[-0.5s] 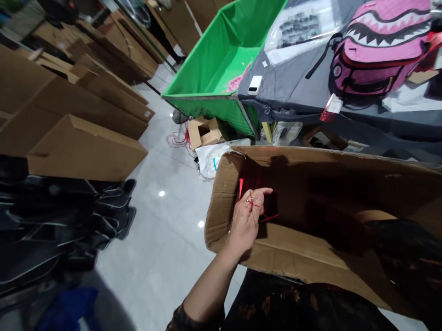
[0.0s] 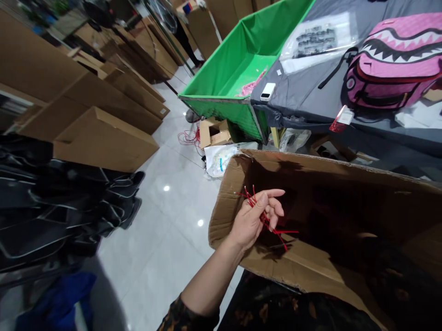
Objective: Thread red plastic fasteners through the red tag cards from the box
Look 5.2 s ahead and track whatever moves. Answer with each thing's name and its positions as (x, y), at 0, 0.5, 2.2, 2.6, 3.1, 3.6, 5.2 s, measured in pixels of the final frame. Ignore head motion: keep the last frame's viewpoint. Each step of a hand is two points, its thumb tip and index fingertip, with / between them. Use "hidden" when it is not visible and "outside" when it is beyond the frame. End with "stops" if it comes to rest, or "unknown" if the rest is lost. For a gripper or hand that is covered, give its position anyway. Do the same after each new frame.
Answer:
bunch of red plastic fasteners with tags: (262, 213) (262, 206) (274, 199) (263, 196) (254, 191) hidden (272, 203)
left hand: (269, 192)/(283, 192) (270, 186)/(283, 191) (288, 190)/(283, 203) (274, 186)/(282, 205) (266, 180)/(270, 194) unknown

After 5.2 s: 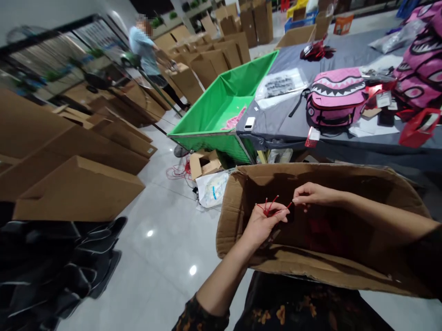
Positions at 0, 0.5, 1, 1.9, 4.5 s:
bunch of red plastic fasteners with tags: (269, 210) (259, 211) (268, 209) (273, 215) (264, 234)
left hand: (292, 209)/(288, 212) (277, 201)/(276, 207) (287, 202)/(285, 208) (291, 211)/(293, 215) (280, 218)/(283, 220)

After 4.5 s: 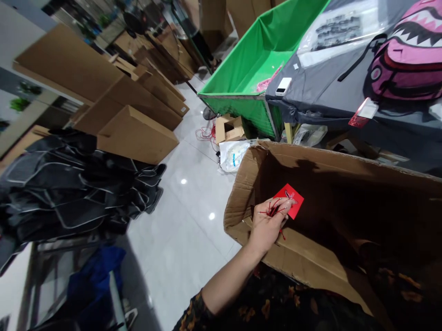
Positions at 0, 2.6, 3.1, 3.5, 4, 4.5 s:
bunch of red plastic fasteners with tags: (272, 211) (274, 196) (285, 206) (302, 216) stops
square red tag card: (290, 200) (288, 185) (298, 203) (314, 217) (308, 208) (308, 210)
long shiny red tag: hidden hidden (320, 210) (361, 247) (326, 244) (344, 236)
left hand: (294, 201)/(297, 204) (287, 190)/(291, 189) (299, 204)/(301, 211) (320, 222)/(315, 233) (316, 218)/(311, 231) (315, 221)/(308, 230)

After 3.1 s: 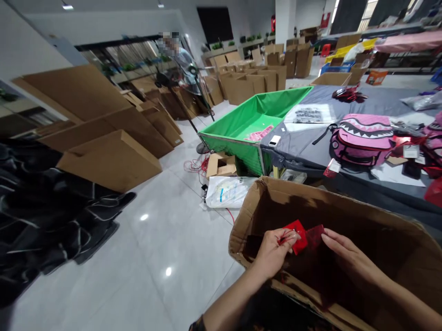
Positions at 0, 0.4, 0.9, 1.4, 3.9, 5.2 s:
bunch of red plastic fasteners with tags: (286, 239) (302, 247) (298, 247) (299, 247) (268, 225) hidden
square red tag card: (297, 235) (312, 247) (305, 239) (306, 241) hidden hidden
long shiny red tag: (315, 241) (350, 276) (325, 268) (336, 265) hidden hidden
left hand: (299, 236)/(299, 244) (317, 250)/(314, 263) (313, 248)/(310, 262) (313, 250)/(308, 261) (272, 210)/(280, 214) unknown
right hand: (321, 235)/(317, 242) (316, 250)/(325, 262) (317, 249)/(327, 264) (316, 238)/(321, 257) unknown

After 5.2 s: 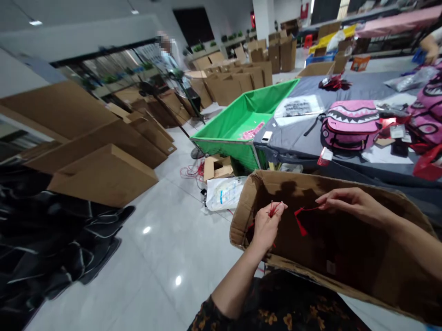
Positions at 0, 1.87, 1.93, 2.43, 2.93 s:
bunch of red plastic fasteners with tags: hidden (267, 218) (265, 218) (252, 213) (264, 213)

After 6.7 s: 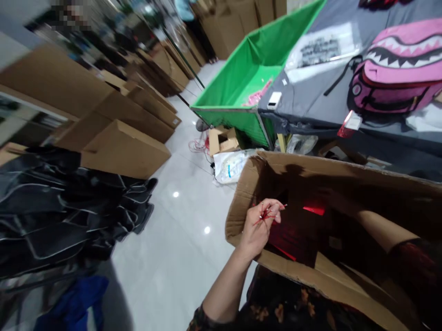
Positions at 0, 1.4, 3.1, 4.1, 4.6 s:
bunch of red plastic fasteners with tags: (266, 215) (275, 208) (264, 212) (270, 207) (275, 214)
square red tag card: hidden hidden (281, 198) (285, 192) (293, 209)
left hand: (278, 203)/(282, 210) (288, 197)/(288, 211) (281, 201)/(281, 207) (283, 196)/(285, 202) (295, 211)/(291, 220)
right hand: (310, 190)/(309, 192) (298, 208)/(291, 198) unknown

